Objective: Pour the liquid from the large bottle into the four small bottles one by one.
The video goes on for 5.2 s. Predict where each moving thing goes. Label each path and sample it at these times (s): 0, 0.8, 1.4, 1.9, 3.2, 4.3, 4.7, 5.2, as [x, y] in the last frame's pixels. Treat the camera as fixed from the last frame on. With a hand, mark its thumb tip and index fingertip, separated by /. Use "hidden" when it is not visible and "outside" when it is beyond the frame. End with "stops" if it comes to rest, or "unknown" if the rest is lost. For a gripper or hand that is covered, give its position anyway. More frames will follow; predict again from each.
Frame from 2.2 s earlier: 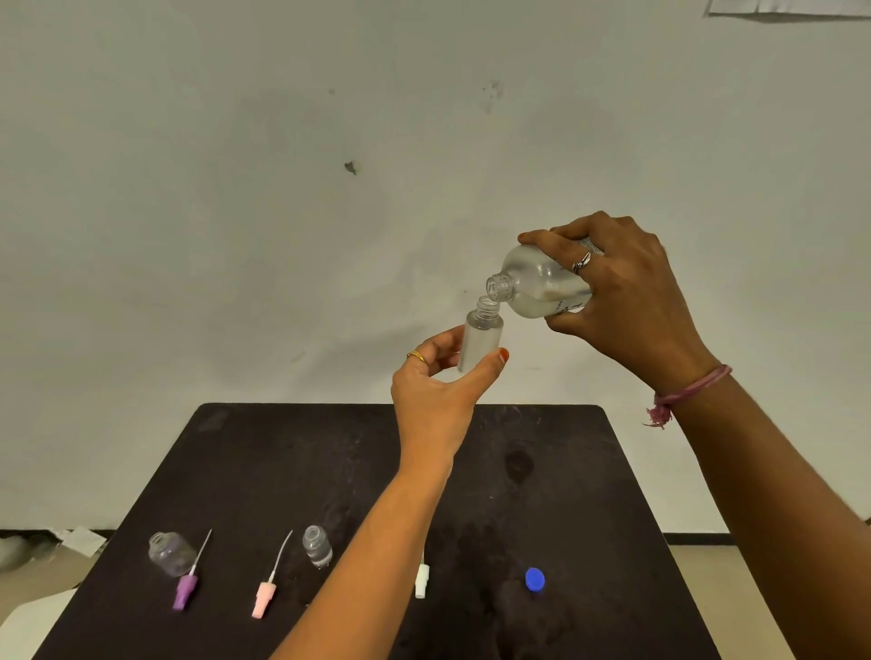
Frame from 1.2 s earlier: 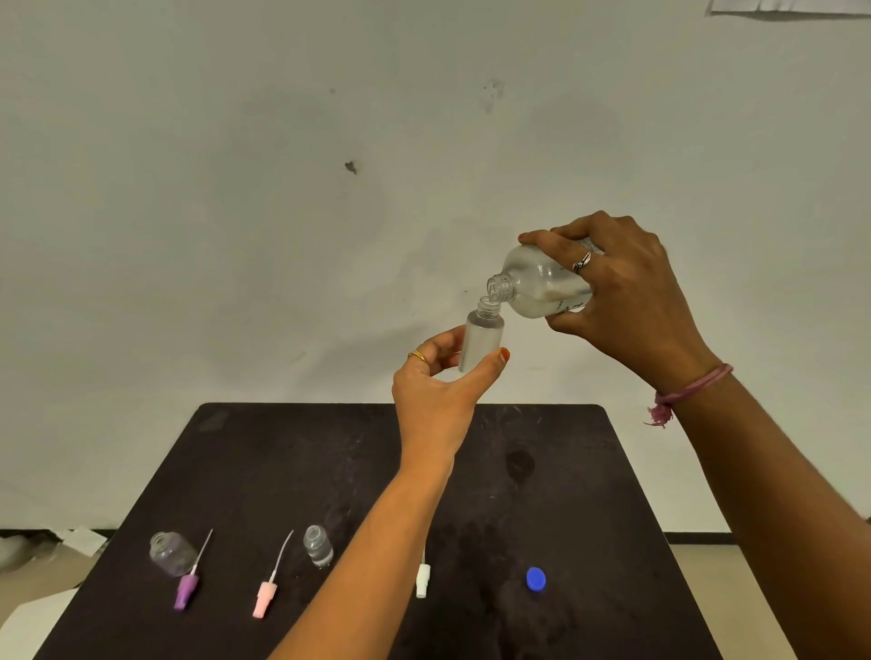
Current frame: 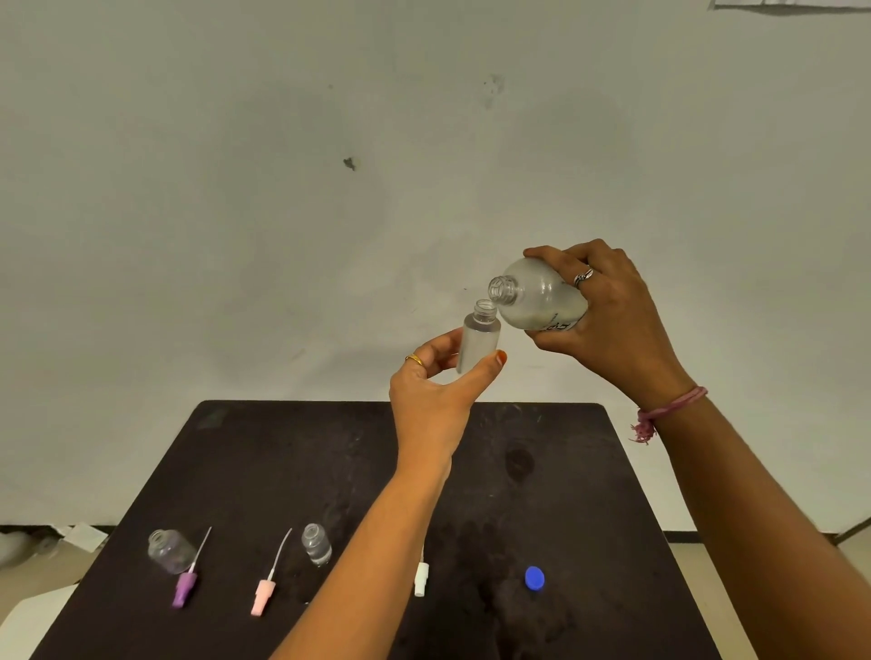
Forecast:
large clear bottle with blue label: [543, 295] [500, 356] [400, 397] [352, 420] [343, 443] [332, 454] [338, 452] [364, 439]
small plain clear bottle: [479, 340] [433, 358] [313, 421] [241, 483] [236, 545] stops
small bottle with purple flower print: [171, 550] [171, 550] [171, 550] [171, 550] [171, 550] [171, 550] [162, 536] [184, 451]
left hand: [497, 345]/[462, 324] [451, 370]/[422, 345] [326, 433]/[306, 405] [253, 494]/[240, 469] [241, 556]/[235, 533] [176, 563]/[156, 537] [170, 546]/[153, 524] [198, 455]/[176, 432]
right hand: [530, 330]/[535, 253] [474, 369]/[497, 306] [372, 409]/[408, 354] [320, 432]/[369, 385] [317, 450]/[356, 412] [307, 464]/[346, 423] [312, 463]/[351, 422] [335, 449]/[377, 404]

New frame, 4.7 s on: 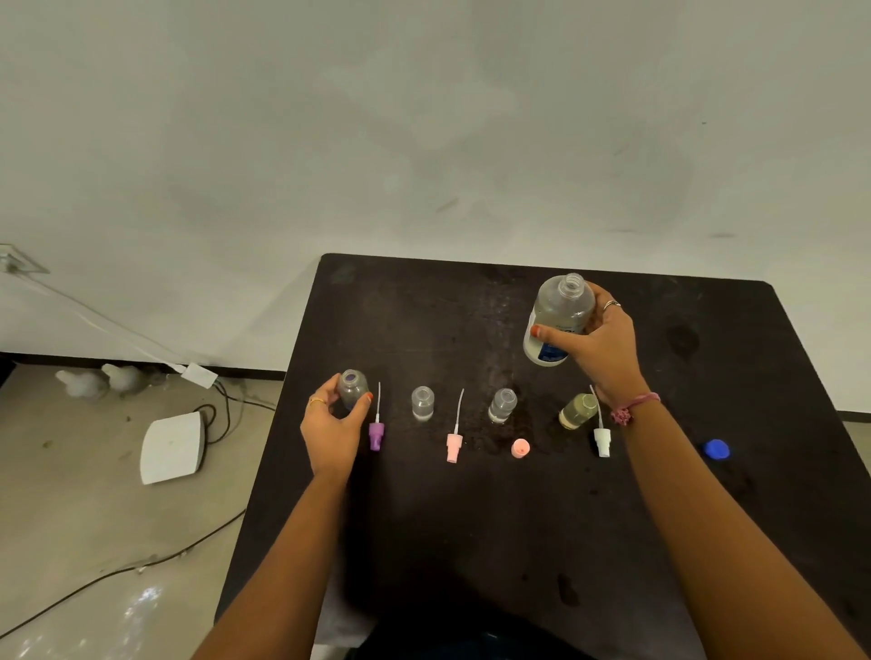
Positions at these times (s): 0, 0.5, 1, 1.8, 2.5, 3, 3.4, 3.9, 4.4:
large clear bottle with blue label: [558, 321] [622, 309] [794, 285] outside outside outside outside outside outside
small bottle with purple flower print: [352, 389] [408, 311] [596, 263] outside outside outside outside outside outside
left hand: [367, 400]/[341, 378] [429, 316]/[398, 289] [627, 275]/[589, 231] outside outside outside outside outside outside
right hand: [535, 331]/[566, 288] [597, 319]/[628, 270] [787, 285]/[793, 226] outside outside outside outside outside outside

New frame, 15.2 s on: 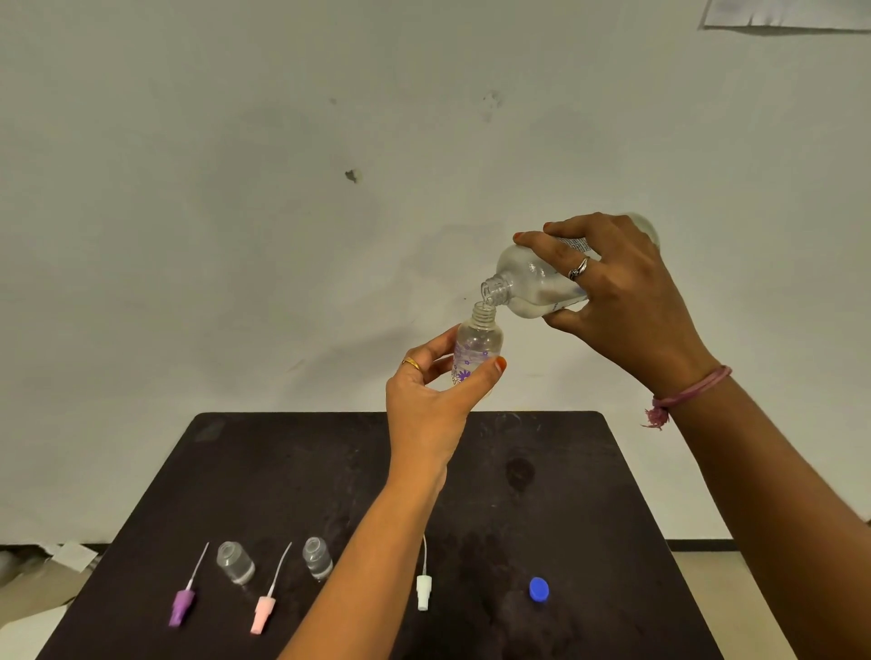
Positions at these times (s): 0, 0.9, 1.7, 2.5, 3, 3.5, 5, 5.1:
large clear bottle with blue label: [558, 274] [557, 274] [556, 274] [556, 275] [556, 276] [554, 277] [470, 295] [454, 297]
small bottle with purple flower print: [476, 346] [477, 346] [476, 346] [476, 347] [476, 347] [475, 349] [397, 351] [383, 352]
left hand: [497, 351]/[463, 322] [495, 351]/[461, 322] [494, 351]/[460, 323] [494, 352]/[460, 322] [495, 354]/[461, 323] [493, 355]/[459, 325] [418, 357]/[386, 325] [403, 360]/[372, 328]
right hand: [542, 302]/[531, 234] [541, 304]/[530, 234] [541, 303]/[528, 234] [540, 305]/[530, 234] [539, 305]/[529, 237] [538, 308]/[528, 236] [457, 332]/[464, 249] [442, 335]/[451, 252]

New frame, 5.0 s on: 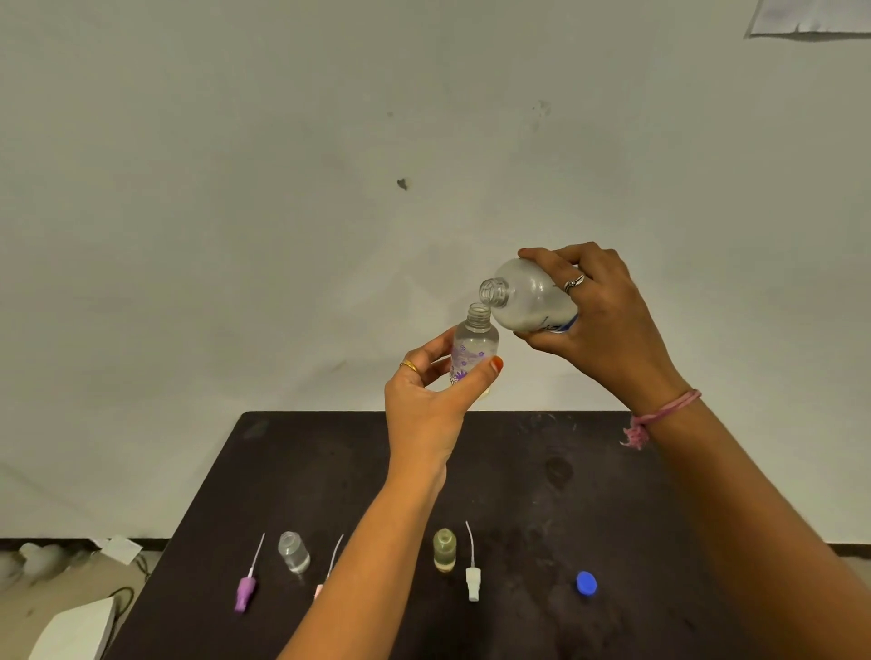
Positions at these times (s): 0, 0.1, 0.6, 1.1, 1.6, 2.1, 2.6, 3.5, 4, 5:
large clear bottle with blue label: [535, 295] [521, 297] [450, 318] [363, 388] [313, 432] [323, 448] [342, 460] [366, 477] [470, 498] [568, 530]
small bottle with purple flower print: [474, 347] [460, 348] [383, 361] [283, 408] [213, 480] [211, 531] [216, 552] stops
left hand: [493, 353]/[459, 323] [479, 356]/[445, 327] [402, 369]/[371, 339] [300, 420]/[275, 389] [227, 491]/[205, 462] [222, 543]/[204, 522] [226, 563]/[210, 544] [222, 539]/[201, 517] [352, 566]/[340, 535] [447, 594]/[431, 568]
right hand: [521, 331]/[530, 252] [507, 333]/[519, 255] [430, 357]/[448, 277] [338, 399]/[364, 341] [289, 447]/[317, 391] [303, 463]/[327, 413] [323, 475]/[349, 429] [346, 491]/[374, 441] [451, 507]/[480, 458] [553, 547]/[578, 501]

